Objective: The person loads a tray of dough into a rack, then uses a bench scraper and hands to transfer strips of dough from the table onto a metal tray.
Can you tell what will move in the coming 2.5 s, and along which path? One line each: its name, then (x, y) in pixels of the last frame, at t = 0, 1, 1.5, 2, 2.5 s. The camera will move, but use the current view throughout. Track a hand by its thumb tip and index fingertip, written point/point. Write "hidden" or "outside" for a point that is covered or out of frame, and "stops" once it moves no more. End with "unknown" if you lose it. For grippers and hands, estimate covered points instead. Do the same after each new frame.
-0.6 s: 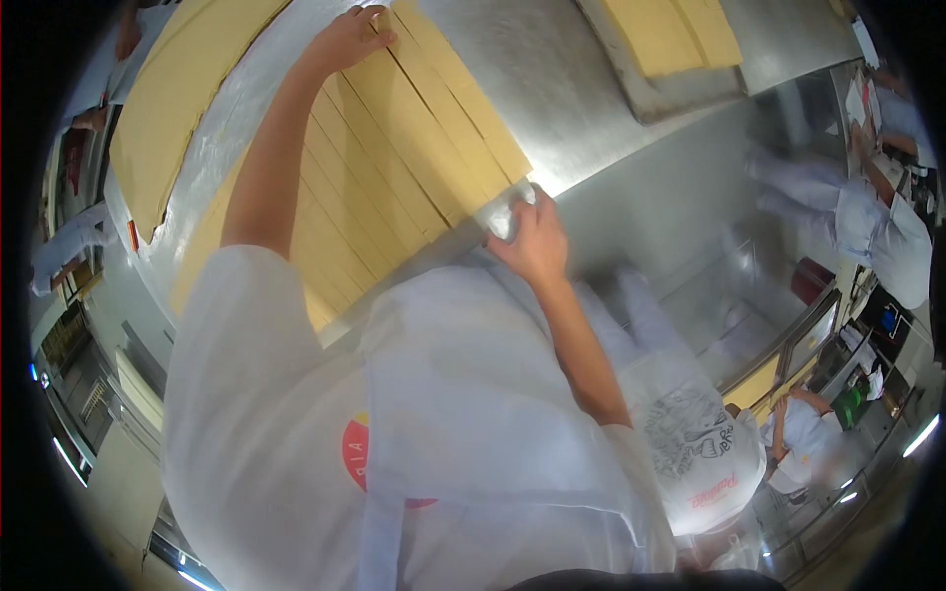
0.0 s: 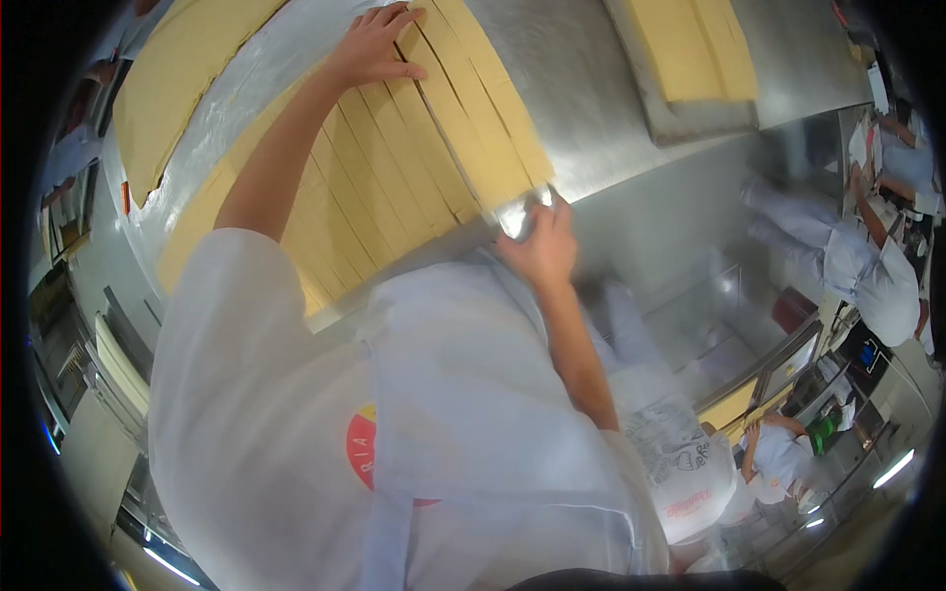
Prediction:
bunch of yellow dough strips: (476, 111) (576, 123) (628, 90) (670, 17) (667, 2)
metal bench scraper: (519, 213) (607, 212) (677, 171) (700, 106) (702, 109)
left hand: (413, 65)/(412, 14) (558, 19)/outside outside outside (694, 79)/(693, 31)
right hand: (506, 234)/(533, 214) (598, 237)/(620, 211) (668, 205)/(690, 178) (685, 121)/(713, 111) (688, 121)/(716, 106)

